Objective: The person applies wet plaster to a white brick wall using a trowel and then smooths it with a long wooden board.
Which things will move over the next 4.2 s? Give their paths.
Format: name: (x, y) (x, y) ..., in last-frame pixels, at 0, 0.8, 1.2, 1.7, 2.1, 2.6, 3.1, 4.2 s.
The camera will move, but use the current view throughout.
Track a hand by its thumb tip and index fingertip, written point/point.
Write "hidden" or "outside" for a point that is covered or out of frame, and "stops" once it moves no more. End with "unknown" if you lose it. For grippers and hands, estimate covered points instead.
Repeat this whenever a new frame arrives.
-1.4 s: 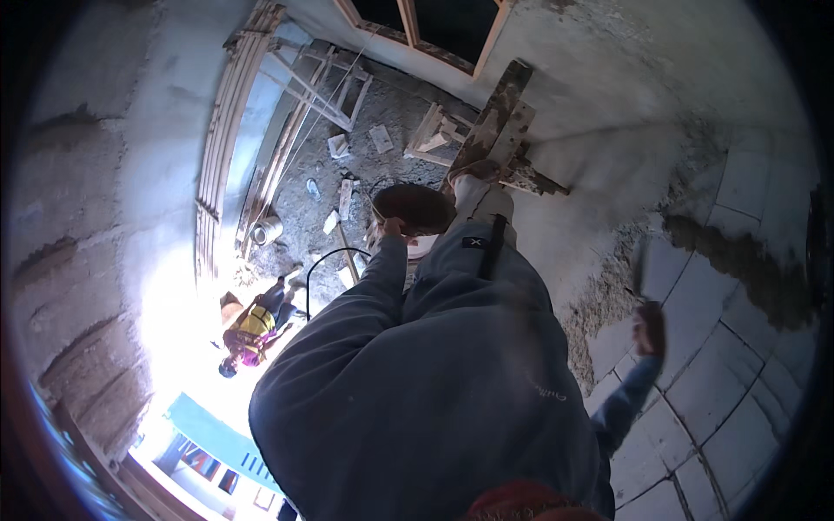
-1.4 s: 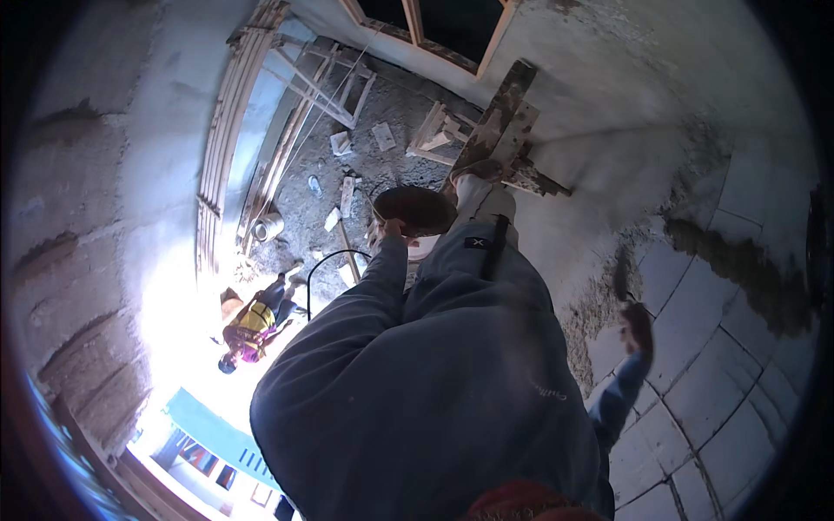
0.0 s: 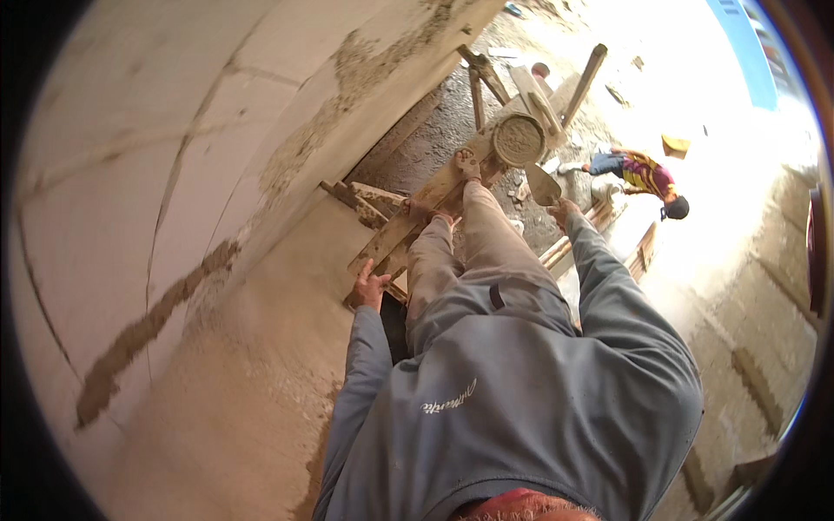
metal trowel with wooden handle: (545, 189) (527, 156) (507, 157) (518, 133) (341, 112) outside hidden (506, 145)
left hand: (375, 277)/(370, 265) (434, 259)/(422, 245) (431, 259)/(419, 245) (430, 258)/(424, 247) (408, 252)/(400, 244) (455, 319)/(452, 317) (403, 314)/(405, 309) (436, 271)/(430, 246)
right hand: (546, 209)/(550, 207) (522, 164)/(527, 169) (503, 174)/(508, 173) (528, 152)/(532, 146) (417, 107)/(419, 92) outside unknown

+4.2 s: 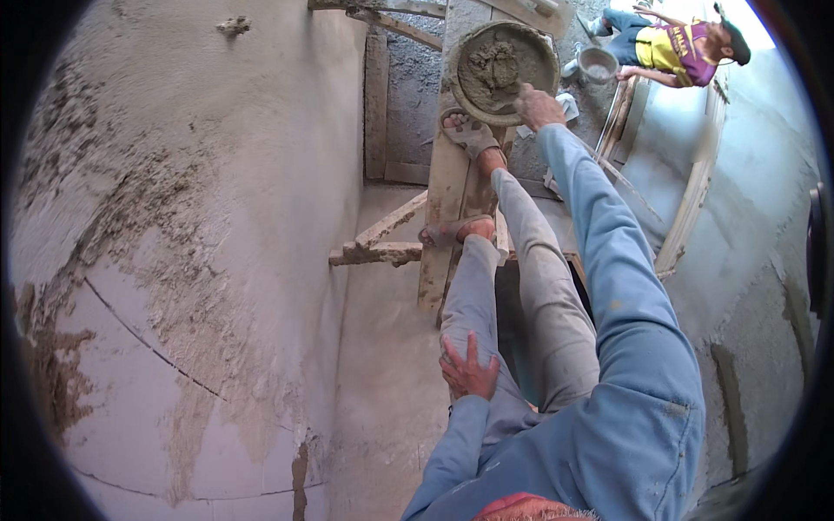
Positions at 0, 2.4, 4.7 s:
left hand: (494, 359)/(473, 333) (396, 469)/(387, 463) (400, 445)/(381, 442)

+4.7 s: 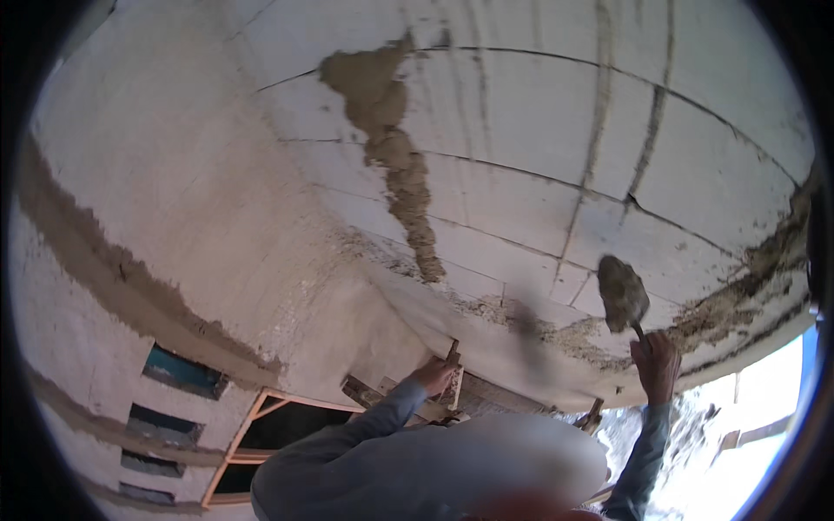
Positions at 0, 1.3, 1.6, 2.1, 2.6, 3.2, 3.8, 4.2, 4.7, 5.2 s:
metal trowel with wooden handle: (625, 300) (565, 449) (513, 492) (537, 471) (532, 474) (609, 414) (337, 213) (280, 26) (692, 308) (516, 487)
left hand: (448, 383)/(452, 370) (556, 237)/(573, 217) (622, 223)/(639, 193) unknown
right hand: (634, 347)/(645, 347) (547, 456)/(546, 459) (502, 497)/(500, 504) (530, 476)/(527, 481) (520, 473)/(518, 481) (596, 447)/(602, 449) (438, 235)/(452, 213) (336, 11)/(332, 22) (675, 359)/(670, 351) (505, 489)/(505, 495)

